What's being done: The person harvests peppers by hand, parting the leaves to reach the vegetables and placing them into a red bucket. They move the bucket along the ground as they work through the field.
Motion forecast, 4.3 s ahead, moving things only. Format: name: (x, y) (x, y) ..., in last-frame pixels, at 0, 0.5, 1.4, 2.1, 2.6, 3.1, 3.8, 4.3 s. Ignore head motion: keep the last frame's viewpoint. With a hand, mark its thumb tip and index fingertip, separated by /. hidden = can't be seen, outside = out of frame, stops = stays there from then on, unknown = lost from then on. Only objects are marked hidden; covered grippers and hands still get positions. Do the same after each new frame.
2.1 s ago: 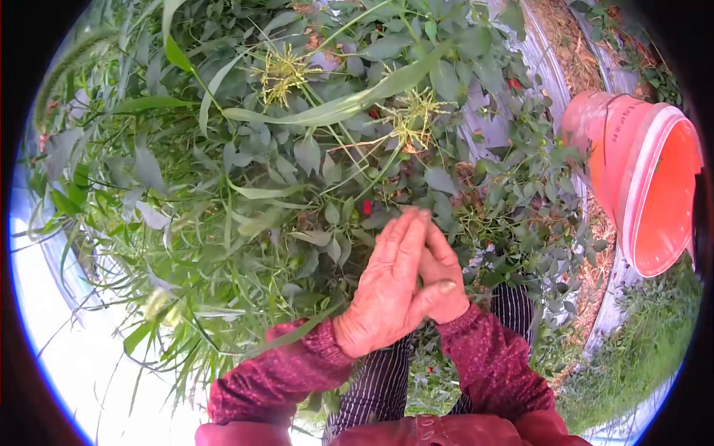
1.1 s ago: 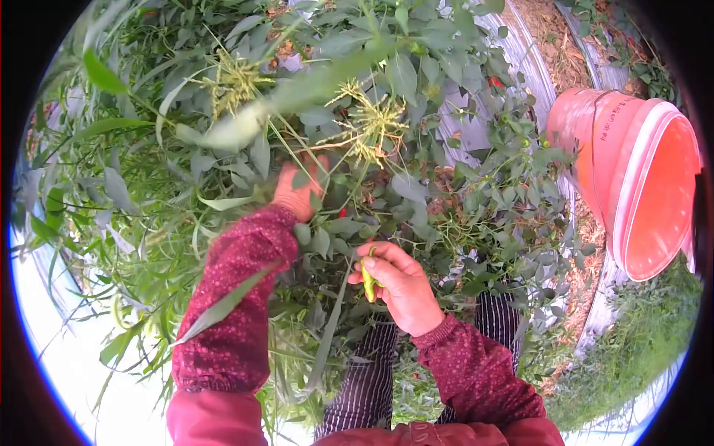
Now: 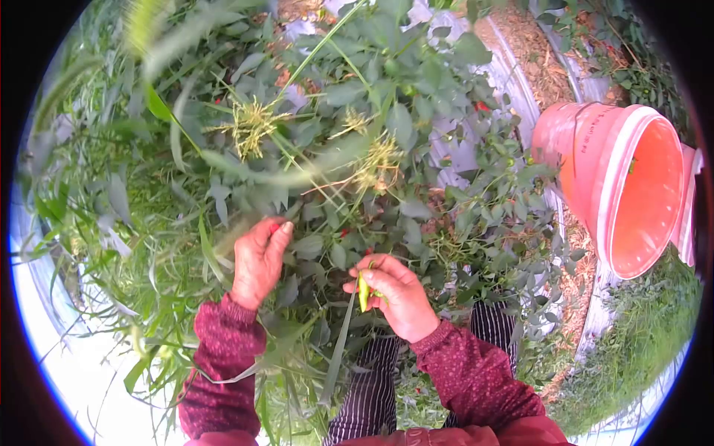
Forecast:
light green pepper: (364, 292) (414, 254) (456, 234) (448, 236) hidden hidden (446, 241) (441, 239)
small red pepper: (274, 227) (398, 238) (469, 212) (463, 215) (469, 210) (474, 206) (449, 217) (444, 212)
leafy pepper sprig: hidden hidden hidden (530, 139) (541, 166) (512, 202) (479, 222) (472, 226)
left hand: (290, 231)/(290, 229) (414, 262)/(394, 207) (440, 195)/(442, 182) (511, 157)/(511, 139) (511, 192)/(529, 165) (534, 252)/(548, 229) (428, 146)/(425, 139) (454, 111)/(448, 98)
right hand: (369, 271)/(362, 266) (391, 251)/(392, 227) (469, 215)/(465, 213) (458, 218)/(454, 213) (459, 225)/(464, 209) (508, 216)/(496, 203) (458, 228)/(454, 220) (459, 226)/(449, 216)

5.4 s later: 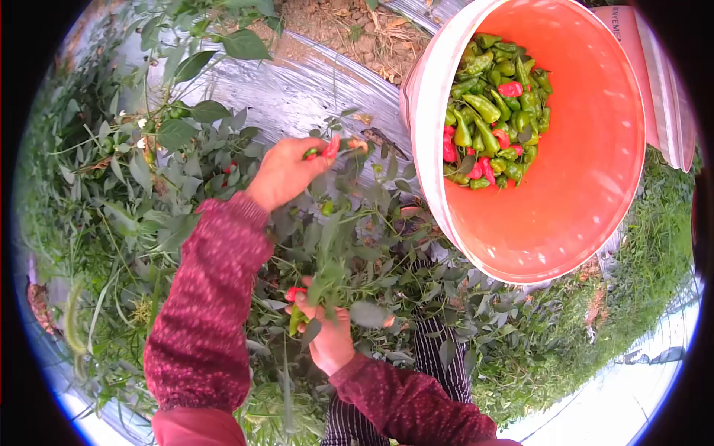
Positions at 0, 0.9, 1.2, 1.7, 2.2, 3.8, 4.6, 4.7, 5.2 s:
light green pepper: (296, 320) (297, 317) (311, 354) hidden hidden hidden hidden hidden hidden
small red pepper: (296, 293) (298, 293) (308, 325) hidden hidden hidden hidden hidden hidden
small bunch of red and green peppers: (324, 149) (248, 231) (276, 259) hidden hidden hidden hidden hidden hidden
glossy green peppers: hidden hidden hidden hidden hidden (247, 265) (242, 381) (235, 402) (312, 249)
left hand: (328, 161)/(324, 156) (251, 238)/(256, 225) (290, 255)/(279, 213) (257, 199)/(248, 171) (164, 162)/(145, 164) (243, 268)/(234, 249) (244, 274)/(234, 255) (235, 266)/(227, 249) (184, 254)/(189, 230)
right hand: (298, 303)/(304, 286) (301, 294)/(301, 278) (318, 325)/(315, 308) (606, 211)/(591, 174) (382, 289)/(368, 267) (349, 409)/(342, 387) (218, 399)/(201, 384) (208, 422)/(186, 407) (264, 256)/(266, 228)

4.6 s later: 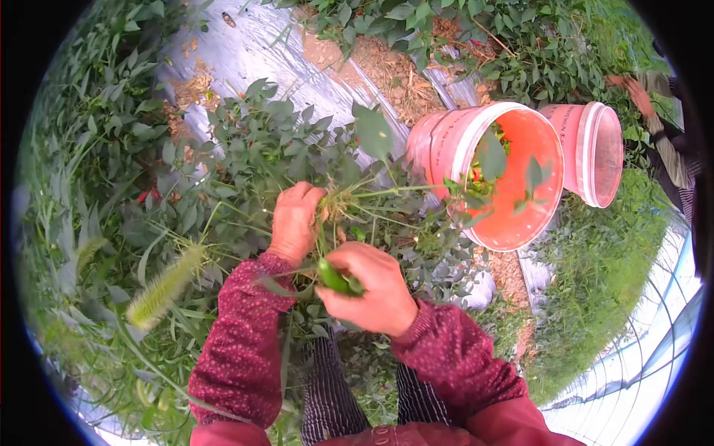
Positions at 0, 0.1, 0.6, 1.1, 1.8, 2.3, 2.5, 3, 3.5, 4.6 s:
glossy green peppers: (338, 279) (356, 279) (381, 202) (334, 172) (424, 216) hidden hidden hidden hidden hidden
left hand: (323, 211)/(323, 194) (317, 204)/(319, 187) (297, 175)/(294, 163) (297, 174)/(299, 164) (301, 203)/(305, 178) (307, 224)/(288, 196) (309, 223)/(285, 195) (298, 248)/(294, 227) (304, 301)/(313, 285) (290, 210)/(279, 198)
right hand: (328, 286)/(326, 264) (342, 293)/(339, 268) (374, 190)/(371, 177) (319, 182)/(312, 160) (416, 234)/(410, 216) (498, 158)/(495, 133) (323, 207)/(315, 177) (323, 184)/(321, 156) (285, 242)/(284, 217) (295, 266)/(283, 250)

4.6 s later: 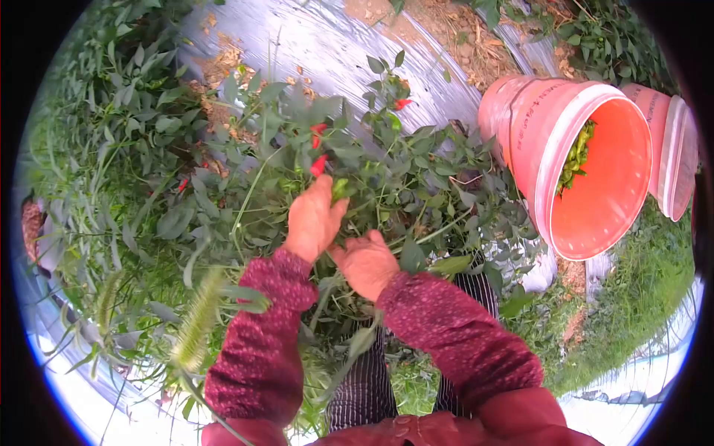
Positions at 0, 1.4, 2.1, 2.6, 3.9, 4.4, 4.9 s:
handful of green peppers: hidden (301, 182) (321, 200) (321, 264) (326, 284) (228, 279) (294, 295)
left hand: (344, 201)/(329, 187) (303, 195)/(299, 171) (313, 209)/(315, 188) (316, 270)/(318, 248) (341, 295)/(343, 280) (269, 274)/(264, 271) (304, 304)/(297, 281)
right hand: (350, 263)/(336, 243) (368, 263)/(355, 245) (361, 263)/(352, 248) (364, 271)/(349, 250) (343, 286)/(328, 260) (343, 283)/(328, 264) (331, 280)/(314, 256)

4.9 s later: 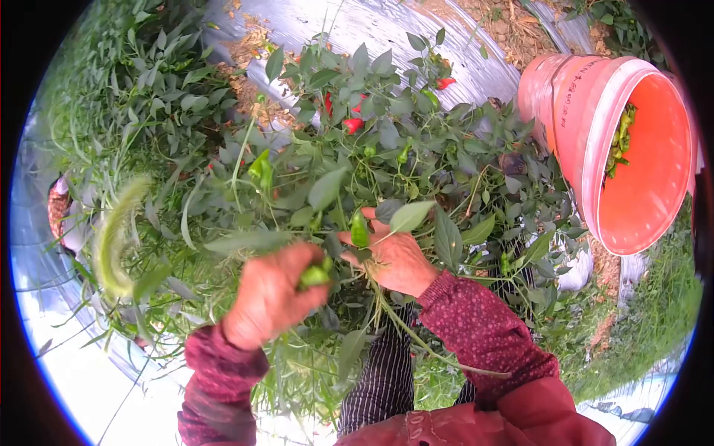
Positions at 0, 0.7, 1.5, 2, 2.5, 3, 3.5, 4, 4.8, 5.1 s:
handful of green peppers: (316, 274) (321, 290) (275, 323) (330, 286) (503, 257) (672, 195) hidden hidden hidden hidden
short green peppers: hidden hidden hidden hidden hidden hidden hidden hidden (314, 248) (354, 262)
left hand: (325, 284)/(319, 258) (341, 299)/(342, 283) (299, 333)/(300, 327) (336, 295)/(322, 278) (348, 324)/(344, 300) (672, 230)/(658, 181) (344, 135)/(340, 132) (412, 103)/(393, 105) (324, 262)/(318, 236) (355, 281)/(363, 257)
right hand: (359, 261)/(342, 234) (362, 274)/(342, 258) (360, 273)/(346, 265) (357, 277)/(350, 270) (357, 278)/(352, 275) (360, 243)/(346, 245) (363, 279)/(363, 276) (363, 281)/(362, 276) (365, 271)/(356, 239) (361, 276)/(349, 250)

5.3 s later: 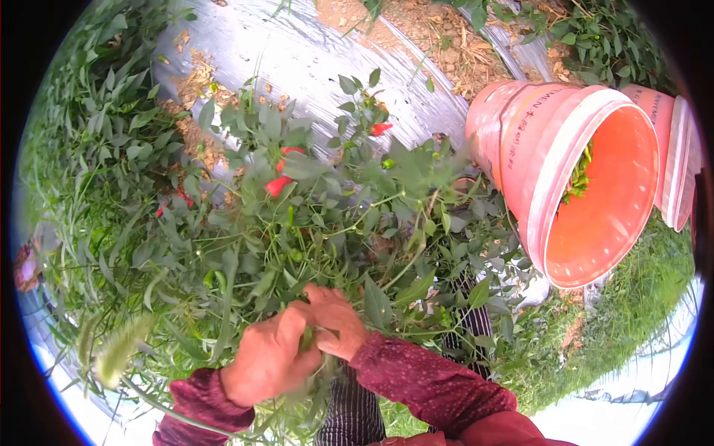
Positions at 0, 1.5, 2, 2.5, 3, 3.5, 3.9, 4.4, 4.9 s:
short green peppers: (306, 337) hidden hidden (256, 193) hidden hidden hidden hidden hidden
plump red pepper: (278, 185) (278, 185) (278, 185) (278, 185) (295, 194) (276, 222) (274, 211) (272, 196) (269, 180)
left hand: (309, 346)/(309, 329) (300, 251)/(297, 229) (326, 298)/(336, 277) (273, 195)/(269, 191) (282, 205)/(277, 198) (291, 235)/(282, 226) (312, 181)/(313, 178) (288, 183)/(289, 171) (275, 177)/(270, 165)
right hand: (305, 328)/(294, 304) (328, 288)/(324, 271) (352, 277)/(326, 263) (320, 295)/(317, 288) (322, 297)/(315, 285) (312, 301)/(309, 289) (308, 302)/(307, 290) (309, 304)/(305, 289) (311, 304)/(306, 294)

